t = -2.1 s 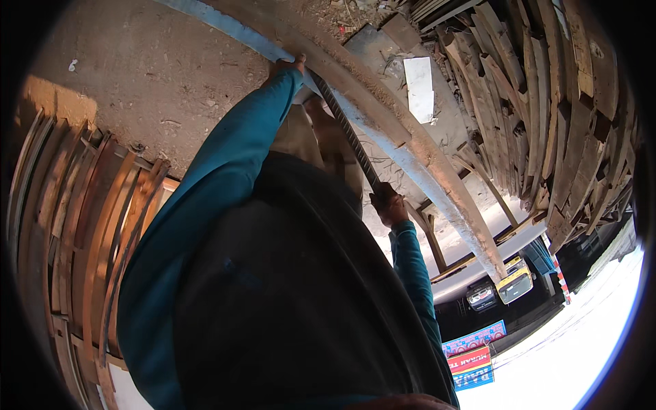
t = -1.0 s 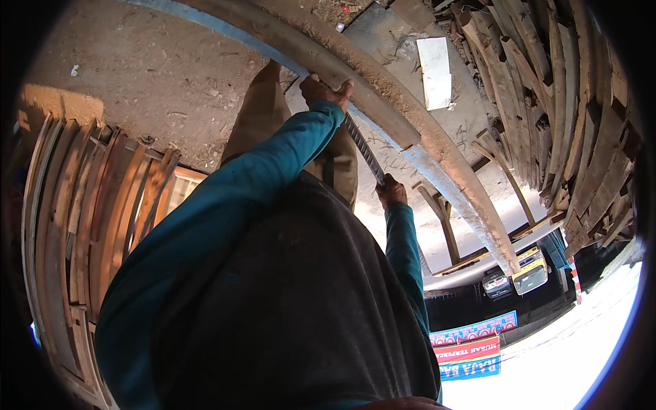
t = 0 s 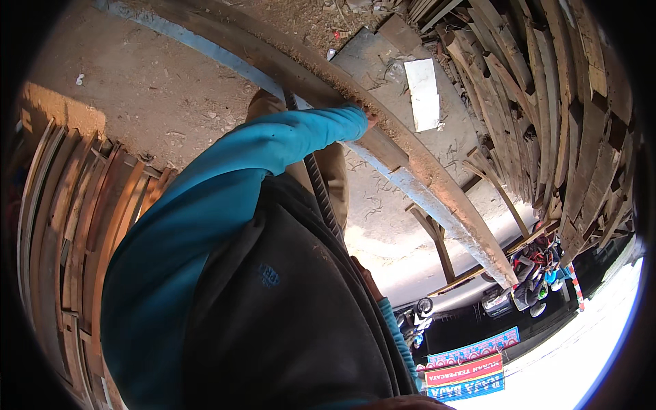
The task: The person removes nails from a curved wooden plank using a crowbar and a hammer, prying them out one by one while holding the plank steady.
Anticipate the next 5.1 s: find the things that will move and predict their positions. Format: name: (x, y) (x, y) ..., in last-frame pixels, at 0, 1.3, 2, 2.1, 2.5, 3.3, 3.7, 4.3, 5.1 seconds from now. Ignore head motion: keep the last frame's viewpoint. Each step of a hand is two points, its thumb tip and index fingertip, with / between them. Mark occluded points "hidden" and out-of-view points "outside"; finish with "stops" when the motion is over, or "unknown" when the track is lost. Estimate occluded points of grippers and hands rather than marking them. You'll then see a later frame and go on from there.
ribbed steel crowbar: (324, 200) (331, 70) outside outside outside outside outside outside (319, 6)
narrow brown wooden strip: (313, 87) (273, 57) (260, 28) (264, 29) (257, 36) (268, 36) (254, 38) (213, 40) (213, 40)
left hand: (350, 143)/(374, 118) (319, 80)/(300, 84) (331, 63)/(323, 64) (336, 64)/(325, 64) (331, 62)/(315, 72) (336, 60)/(327, 71) (329, 63)/(314, 78) (244, 56)/(260, 61) (245, 53)/(259, 58)
right hand: (355, 265)/(360, 265) (359, 133)/(366, 110) outside outside outside outside outside outside (366, 24)/(348, 2)

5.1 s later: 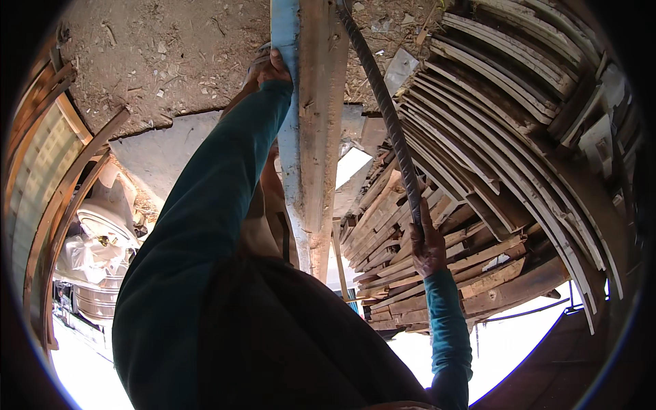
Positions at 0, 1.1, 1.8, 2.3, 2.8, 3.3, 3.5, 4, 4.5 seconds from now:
ribbed steel crowbar: (402, 154) (426, 146) (402, 137) (472, 146) (410, 129) (356, 96) (351, 95) (337, 131) (354, 252)
narrow brown wooden strip: (313, 92) (313, 92) (313, 92) (313, 92) (313, 92) (304, 75) (362, 93) (343, 96) (352, 199)
left hand: (275, 50)/(274, 58) (271, 54)/(272, 60) (275, 51)/(269, 47) (274, 53)/(276, 67) (268, 49)/(271, 62) (242, 58)/(264, 60) (237, 57)/(264, 56) (288, 79)/(270, 59) (275, 57)/(252, 51)
right hand: (413, 226)/(424, 202) (446, 215)/(456, 181) (416, 207)/(429, 182) (495, 237)/(507, 180) (425, 190)/(436, 160) (374, 168)/(385, 149) (364, 174)/(377, 155) (338, 211)/(346, 201) (314, 319)/(321, 314)

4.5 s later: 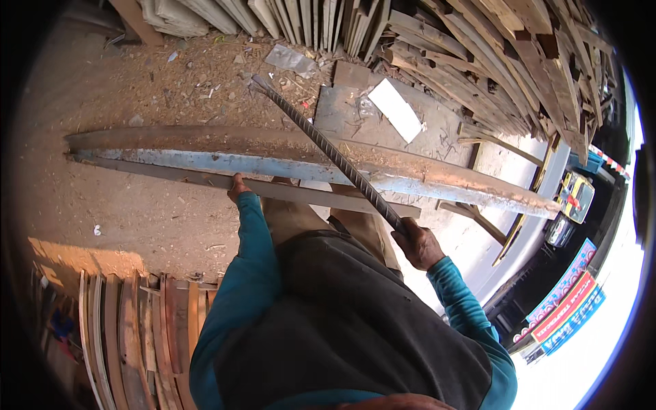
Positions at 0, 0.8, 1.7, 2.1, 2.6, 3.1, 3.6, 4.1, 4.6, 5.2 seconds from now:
ribbed steel crowbar: (348, 169) (448, 214) (440, 244) (448, 253) (452, 255) (456, 259) (481, 246) (503, 246) (522, 220) (499, 229)
narrow brown wooden strip: (246, 186) (358, 166) (366, 170) (423, 190) (463, 205) (435, 191) (462, 197) (492, 202) (511, 155) (519, 134)
left hand: (236, 172)/(236, 179) (310, 139)/(307, 138) (329, 151)/(327, 149) (413, 165)/(405, 163) (430, 204)/(422, 202) (421, 162)/(412, 162) (455, 174)/(448, 175) (493, 188)/(484, 186) (509, 144)/(499, 140) (515, 137)/(506, 133)
right hand: (396, 236)/(402, 226) (445, 254)/(444, 247) (398, 288)/(394, 288) (423, 274)/(419, 269) (429, 269)/(428, 266) (433, 277)/(427, 276) (453, 273)/(447, 273) (479, 272)/(475, 271) (504, 255)/(500, 258) (494, 266)/(487, 271)

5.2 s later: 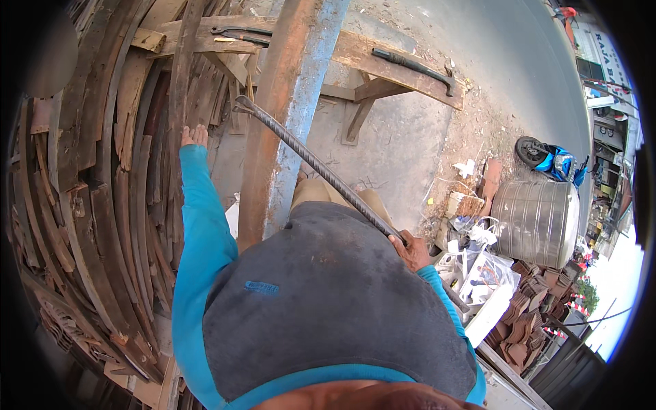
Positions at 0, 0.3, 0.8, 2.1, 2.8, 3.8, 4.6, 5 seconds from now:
ribbed steel crowbar: (333, 181) (368, 207) (414, 256) (315, 389) outside (184, 301) (181, 279) (182, 290)
narrow brown wooden strip: (179, 113) (185, 197) stops
left hand: (184, 127)/(191, 129) (228, 141)/(224, 138) (365, 251)/(359, 234) (305, 368)/(302, 363) outside (171, 292)/(173, 292) (171, 283)/(173, 287) (283, 297)/(284, 296)
right hand: (391, 238)/(401, 241) (395, 235)/(402, 233) (414, 259)/(420, 246) (399, 229)/(402, 221) (367, 218)/(372, 215) (360, 265)/(371, 260) (396, 262)/(406, 258) (381, 243)/(385, 239)

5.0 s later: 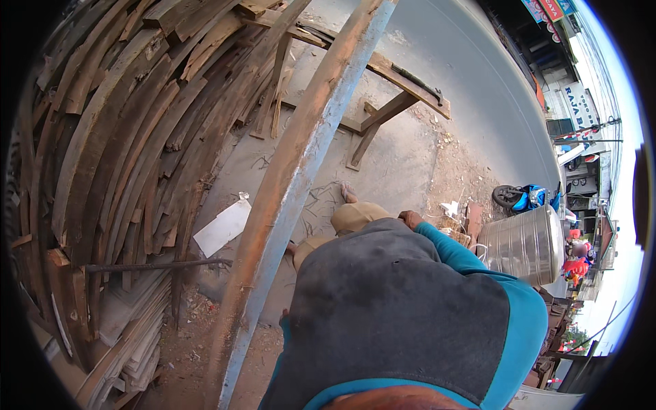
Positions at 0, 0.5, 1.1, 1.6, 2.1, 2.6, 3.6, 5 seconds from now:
black claw hammer: (418, 83) (418, 83) (413, 81) (413, 87) (430, 84) (416, 5) (409, 13) (384, 36)
left hand: (277, 309)/(278, 308) (261, 227)/(259, 229) (302, 114)/(286, 108) (304, 112)/(285, 112) (294, 105)/(287, 108) (286, 104)/(277, 117) (293, 112)/(282, 127) (285, 114)/(280, 128)
right hand: (397, 220)/(398, 220) (397, 161)/(398, 164) (415, 86)/(419, 85) (407, 81)/(409, 89) (425, 89)/(429, 90) (409, 18)/(408, 25) (404, 27)/(405, 33) (384, 50)/(385, 59)

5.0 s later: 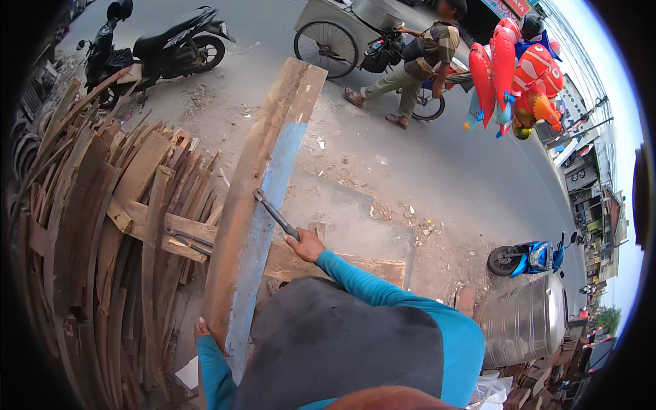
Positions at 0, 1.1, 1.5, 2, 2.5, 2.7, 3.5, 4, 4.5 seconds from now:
black claw hammer: (279, 217) (291, 208) (290, 192) (283, 190) (280, 171) (294, 180) (290, 193) (259, 291) (253, 309)
left hand: (201, 317)/(203, 323) (202, 314)/(197, 319) (200, 313)/(197, 317) (204, 314)/(203, 319) (200, 314)/(194, 319) (200, 311)/(193, 316) (201, 315)/(199, 320) (218, 323)/(196, 321) (251, 348)/(215, 337)
right hand: (285, 237)/(295, 238) (291, 222)/(302, 227) (289, 206)/(301, 215) (283, 205)/(294, 210) (279, 195)/(287, 200) (288, 199)/(294, 199) (287, 210)/(297, 216) (274, 305)/(287, 298) (269, 320)/(280, 309)

